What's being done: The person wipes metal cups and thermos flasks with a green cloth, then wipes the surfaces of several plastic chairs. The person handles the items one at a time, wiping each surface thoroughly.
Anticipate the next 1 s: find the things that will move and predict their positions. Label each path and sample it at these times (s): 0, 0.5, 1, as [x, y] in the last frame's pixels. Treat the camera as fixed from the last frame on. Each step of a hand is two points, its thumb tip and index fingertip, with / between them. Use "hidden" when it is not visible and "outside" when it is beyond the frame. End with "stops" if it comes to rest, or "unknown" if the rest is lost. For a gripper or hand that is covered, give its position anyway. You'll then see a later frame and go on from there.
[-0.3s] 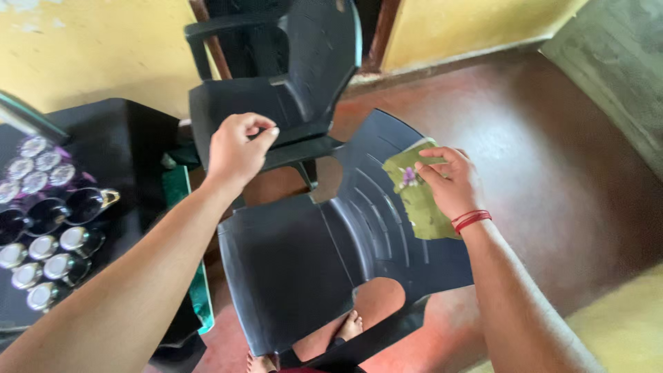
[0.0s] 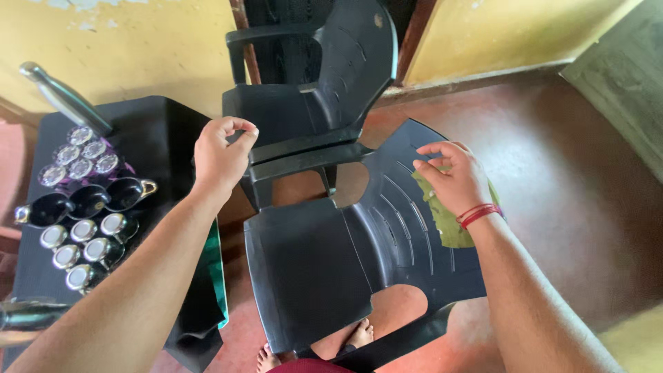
left hand: [255, 132]/[252, 132] [244, 138]/[241, 136] [243, 141]/[239, 139]
right hand: [417, 164]/[421, 154] [417, 153]/[420, 144] [436, 137]/[440, 125]

